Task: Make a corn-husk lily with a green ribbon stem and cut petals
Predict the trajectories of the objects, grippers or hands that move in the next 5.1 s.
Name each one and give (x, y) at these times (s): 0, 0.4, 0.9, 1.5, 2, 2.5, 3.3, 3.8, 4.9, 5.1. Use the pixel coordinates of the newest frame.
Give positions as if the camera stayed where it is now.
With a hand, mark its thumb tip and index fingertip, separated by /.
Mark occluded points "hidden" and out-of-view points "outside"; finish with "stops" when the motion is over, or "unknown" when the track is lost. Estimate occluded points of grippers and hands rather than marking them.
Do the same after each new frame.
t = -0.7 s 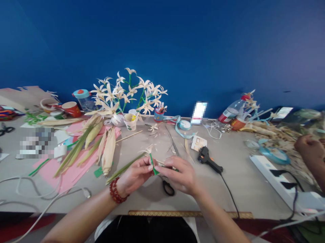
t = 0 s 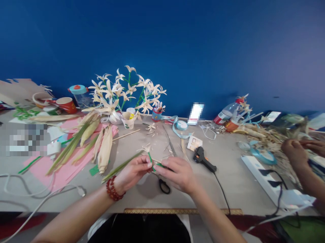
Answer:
white corn-husk lily with green stem: (148, 152) (146, 150) (144, 147) (141, 147) (139, 147) (138, 148) (139, 147) (142, 148) (145, 158) (144, 157)
green ribbon strip: (158, 166) (155, 169) (160, 175) (157, 181) (153, 181) (150, 179) (147, 177) (144, 186) (150, 185) (152, 186)
left hand: (152, 164)/(151, 165) (151, 161)/(149, 163) (148, 159)/(146, 162) (146, 160)/(144, 161) (146, 158)/(143, 158) (146, 158)/(142, 158) (146, 157)/(143, 158) (149, 161)/(146, 161) (152, 166)/(152, 167) (152, 166)/(153, 169)
right hand: (162, 170)/(155, 168) (162, 166)/(153, 165) (160, 165)/(150, 163) (153, 167)/(148, 164) (148, 167)/(147, 163) (146, 167)/(153, 165) (150, 167)/(144, 167) (153, 170)/(148, 170) (158, 168)/(162, 168) (158, 169)/(161, 170)

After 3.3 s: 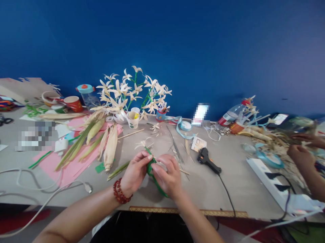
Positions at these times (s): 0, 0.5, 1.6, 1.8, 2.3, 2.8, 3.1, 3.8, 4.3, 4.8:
white corn-husk lily with green stem: (145, 146) (148, 148) (151, 157) (150, 156) (154, 158) (163, 152) (165, 153) (173, 150) (169, 148) (165, 149)
green ribbon strip: (153, 176) (150, 185) (156, 184) (159, 184) (161, 184) (184, 198) (182, 190) (194, 181) (190, 178) (186, 179)
left hand: (153, 157)/(149, 158) (155, 160)/(152, 160) (159, 165)/(158, 166) (159, 165)/(159, 168) (162, 166)/(162, 172) (168, 161)/(170, 164) (170, 161)/(173, 163) (177, 158)/(181, 161) (175, 155)/(179, 157) (173, 156)/(174, 157)
right hand: (156, 167)/(150, 166) (159, 169)/(154, 169) (165, 168)/(168, 168) (164, 168)/(167, 169) (169, 168)/(171, 169) (179, 170)/(180, 167) (178, 168)/(179, 166) (184, 163)/(186, 161) (175, 161)/(179, 160) (173, 159)/(177, 159)

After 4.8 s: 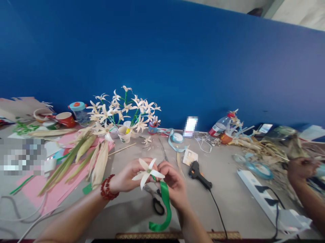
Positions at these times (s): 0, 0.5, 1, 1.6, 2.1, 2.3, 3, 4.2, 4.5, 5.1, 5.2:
white corn-husk lily with green stem: (149, 171) (146, 167) (142, 172) (141, 166) (144, 158) (144, 158) (146, 154) (144, 155) stops
green ribbon strip: (167, 206) (162, 203) (156, 196) (148, 190) (148, 183) (149, 182) (150, 179) (144, 182) (142, 180) stops
black-handled scissors: (156, 202) (156, 202) (156, 202) (156, 202) (156, 202) (156, 202) (156, 202) (156, 198) (157, 200) (170, 200) (167, 202)
left hand: (155, 181)/(157, 180) (154, 173)/(156, 175) (153, 176)/(155, 175) (151, 170)/(154, 171) (155, 167)/(156, 168) (155, 167)/(156, 168) (155, 165)/(154, 164) (151, 167)/(147, 168) stops
right hand: (156, 183)/(160, 182) (159, 176)/(160, 174) (161, 177)/(159, 174) (165, 176)/(163, 172) (163, 170)/(160, 171) (161, 172)/(160, 172) (164, 175)/(163, 181) (162, 205)/(163, 197) (163, 204)/(163, 200) (171, 206)/(175, 209) (171, 209)/(172, 212)

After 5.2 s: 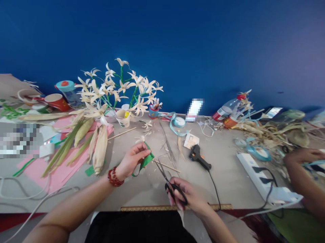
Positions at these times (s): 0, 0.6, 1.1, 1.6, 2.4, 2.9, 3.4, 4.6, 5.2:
white corn-husk lily with green stem: (144, 140) (147, 153) (149, 153) (150, 154) (150, 154) (150, 159) (150, 160) stops
green ribbon strip: (144, 163) (145, 175) (146, 175) (146, 175) (145, 177) (139, 184) (136, 188) stops
black-handled scissors: (168, 182) (168, 184) (166, 191) (165, 192) (165, 191) (165, 193) (163, 192) (159, 191) (160, 191)
left hand: (150, 150)/(146, 152) (154, 162)/(149, 164) (155, 162)/(151, 165) (155, 163)/(150, 167) (154, 163)/(150, 167) (154, 173)/(152, 171) (155, 177)/(150, 179) stops
right hand: (173, 190)/(172, 191) (170, 189)/(171, 193) (167, 197)/(170, 200) (165, 198)/(170, 202) (164, 197)/(171, 201) (165, 196)/(172, 204) (163, 194)/(168, 204) (159, 192)/(163, 203) (158, 192)/(165, 200)

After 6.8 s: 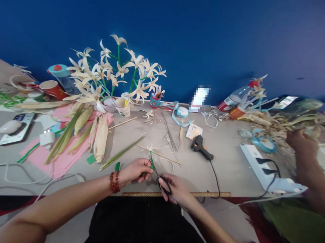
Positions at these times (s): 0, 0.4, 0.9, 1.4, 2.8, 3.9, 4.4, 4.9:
white corn-husk lily with green stem: (150, 152) (149, 153) (149, 153) (151, 153) (153, 141) (154, 141) (152, 140) (156, 141)
green ribbon strip: (138, 176) (136, 174) (129, 154) (122, 133) stops
black-handled scissors: (159, 177) (163, 177) (182, 166) (183, 162) stops
left hand: (154, 170)/(148, 171) (153, 170)/(147, 170) (138, 125)/(141, 124) (133, 136)/(136, 136) (152, 154)/(151, 156) (152, 154)/(148, 156) (150, 152)/(149, 156) (150, 152)/(150, 155)
right hand: (158, 177)/(162, 186) (162, 179)/(168, 183) (185, 172)/(189, 173) (152, 158)/(154, 161) (152, 147)/(155, 148) (152, 146)/(155, 148) (150, 149)/(153, 149) (153, 146)/(157, 148)

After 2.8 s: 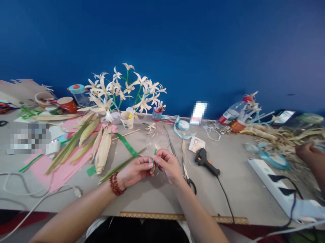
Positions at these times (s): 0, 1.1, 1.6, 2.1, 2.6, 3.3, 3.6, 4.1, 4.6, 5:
white corn-husk lily with green stem: (155, 151) (156, 150) (154, 149) (158, 151) (159, 151) (156, 153) (151, 152) (141, 147) (139, 148) (135, 151)
left hand: (153, 164)/(153, 167) (154, 165)/(150, 167) (152, 162)/(150, 167) (151, 162)/(152, 166) (151, 162)/(147, 165) (149, 162)/(150, 163) (152, 163)/(152, 165) (146, 158)/(142, 159) (147, 157)/(146, 160) (147, 157)/(147, 158)
right hand: (154, 156)/(157, 159) (154, 156)/(157, 158) (152, 159)/(155, 160) (155, 156)/(159, 158) (153, 156)/(159, 160) (151, 156)/(157, 161) (149, 158)/(156, 162) (148, 163)/(148, 159) (152, 162)/(147, 162) (151, 160)/(151, 162)

